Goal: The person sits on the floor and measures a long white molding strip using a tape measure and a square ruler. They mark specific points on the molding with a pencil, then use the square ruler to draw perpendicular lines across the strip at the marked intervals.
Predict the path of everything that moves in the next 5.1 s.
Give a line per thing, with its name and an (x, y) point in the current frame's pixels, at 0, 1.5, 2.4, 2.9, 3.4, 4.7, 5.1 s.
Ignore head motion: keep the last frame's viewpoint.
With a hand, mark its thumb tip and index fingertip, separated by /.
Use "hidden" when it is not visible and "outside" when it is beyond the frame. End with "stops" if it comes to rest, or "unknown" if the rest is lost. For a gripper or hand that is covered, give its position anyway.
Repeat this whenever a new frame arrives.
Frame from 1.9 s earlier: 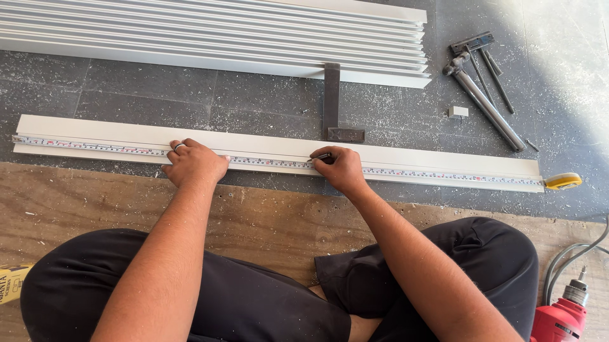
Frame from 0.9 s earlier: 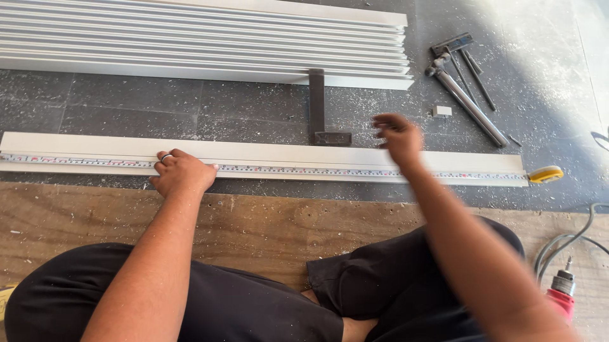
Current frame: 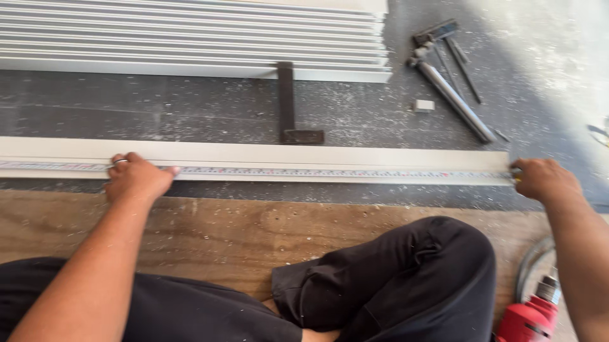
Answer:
yellow tape measure: (521, 174) (249, 212) (236, 217) (218, 180) (232, 167) (209, 167) (209, 166)
left hand: (178, 170)/(124, 155) (263, 184)/(271, 191) (262, 193)/(264, 200) (241, 172)/(236, 172) (247, 166)/(243, 162) (226, 167)/(220, 165) (225, 168)/(217, 166)
right hand: (521, 183)/(511, 166) (253, 199)/(264, 195) (255, 213)/(254, 208) (360, 160)/(368, 152) (384, 151)/(382, 150) (514, 170)/(516, 172) (515, 172)/(519, 174)

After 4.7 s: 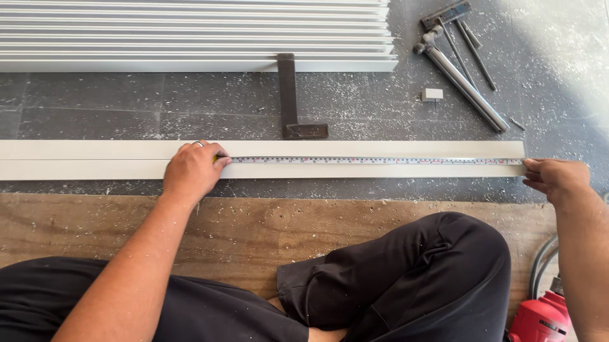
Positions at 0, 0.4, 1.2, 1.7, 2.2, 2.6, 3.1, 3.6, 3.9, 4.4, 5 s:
yellow tape measure: (213, 161) (213, 159) (213, 158) (214, 159) (213, 157) (213, 157) (210, 163) (243, 201) (203, 216) (139, 240) (139, 240)
left hand: (231, 160)/(225, 158) (229, 161)/(222, 160) (230, 161)/(221, 159) (230, 160)/(221, 158) (229, 160)/(221, 159) (230, 161)/(221, 159) (233, 160)/(226, 157) (266, 177)/(262, 180) (214, 207)/(213, 201) (238, 185)/(228, 141) (239, 179)/(237, 137)
right hand: (527, 160)/(529, 162) (528, 162)/(532, 164) (526, 157)/(529, 163) (526, 160)/(530, 165) (527, 159)/(529, 165) (526, 160)/(528, 166) (531, 139)/(525, 143) (271, 195)/(277, 192) (328, 170)/(331, 165) (378, 128)/(373, 122) (520, 166)/(525, 159)

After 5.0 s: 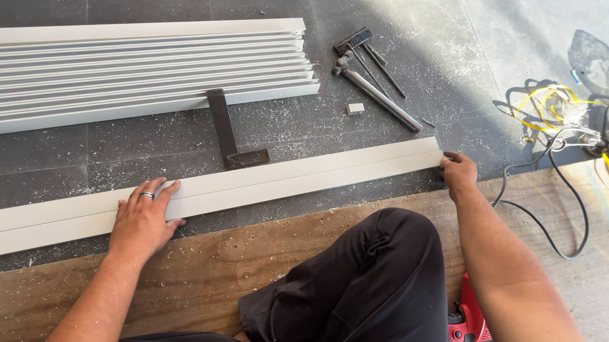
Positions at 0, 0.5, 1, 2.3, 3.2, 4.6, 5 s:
dark metal square ruler: (225, 133) (225, 133) (225, 133) (256, 140) (177, 182) (174, 201) (183, 207)
left hand: (183, 225)/(174, 182) (183, 226)/(174, 185) (180, 228)/(173, 186) (177, 218)/(185, 186) (167, 195)/(148, 191) (167, 245)/(162, 221) (173, 249)/(169, 225)
right hand: (442, 161)/(445, 154) (442, 158)/(440, 148) (446, 143)/(450, 133) (257, 165)/(264, 154) (210, 198)/(219, 162) (224, 206)/(226, 163) (226, 223)/(220, 158)

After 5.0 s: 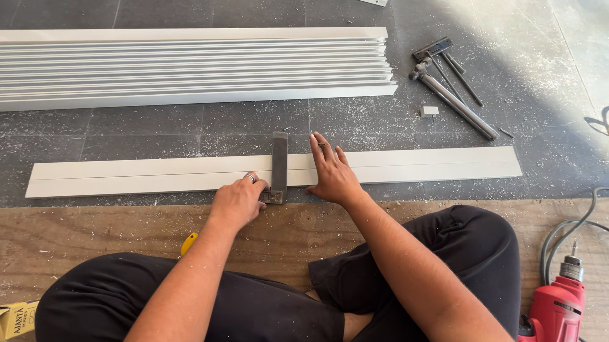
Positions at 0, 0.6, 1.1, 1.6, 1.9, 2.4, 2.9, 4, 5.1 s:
short dark pencil: (320, 143) (314, 148) (314, 148) (316, 148) (315, 148) (316, 148) (317, 148) (316, 148) (298, 172)
left hand: (265, 206)/(263, 186) (266, 208)/(263, 187) (274, 205)/(283, 172) (278, 206)/(281, 168) unknown

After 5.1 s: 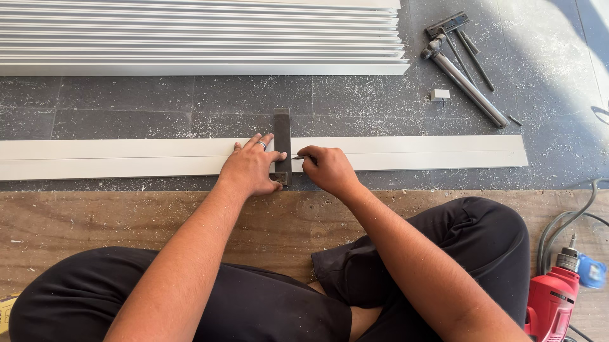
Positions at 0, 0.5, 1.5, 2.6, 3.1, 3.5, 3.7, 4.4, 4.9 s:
dark metal square ruler: (283, 151) (284, 150) (283, 152) (283, 153) (284, 153) (284, 151) (278, 150) (209, 106) hidden
short dark pencil: (303, 158) (303, 160) (307, 145) (302, 154) (305, 155) (362, 126) (407, 120) (533, 133) (454, 140)
left hand: (280, 194)/(284, 156) (280, 194)/(284, 156) (280, 194)/(284, 157) (280, 194)/(285, 157) (281, 194)/(286, 158) (285, 194)/(284, 155) (294, 191)/(276, 156) (207, 162)/(197, 161) unknown
right hand: (308, 160)/(302, 153) (306, 164)/(299, 158) (311, 146)/(304, 140) (304, 153)/(298, 149) (305, 153)/(299, 147) (358, 128)/(356, 122) (407, 120)/(402, 116) (535, 142)/(532, 132) (583, 238)/(598, 247)

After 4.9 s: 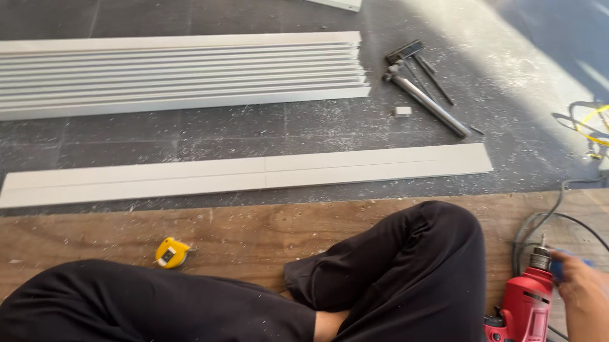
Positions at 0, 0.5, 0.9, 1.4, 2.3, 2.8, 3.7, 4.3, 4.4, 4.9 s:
short dark pencil: (415, 147) (335, 157) (268, 166) (254, 163) (305, 167) (300, 165) (282, 159) (259, 144) (268, 147) (291, 150)
blue tape measure: (561, 266) (369, 142) (261, 185) (249, 175) (292, 171) (282, 168) (251, 168) (233, 151) stops
right hand: (559, 238)/(576, 247) (371, 148)/(381, 137) (267, 201)/(265, 177) (260, 194)/(256, 173) (310, 181)/(314, 176) (304, 178)/(309, 174) (285, 183)/(284, 163) (246, 156)/(248, 145) (260, 155)/(260, 148) (287, 146)/(282, 143)

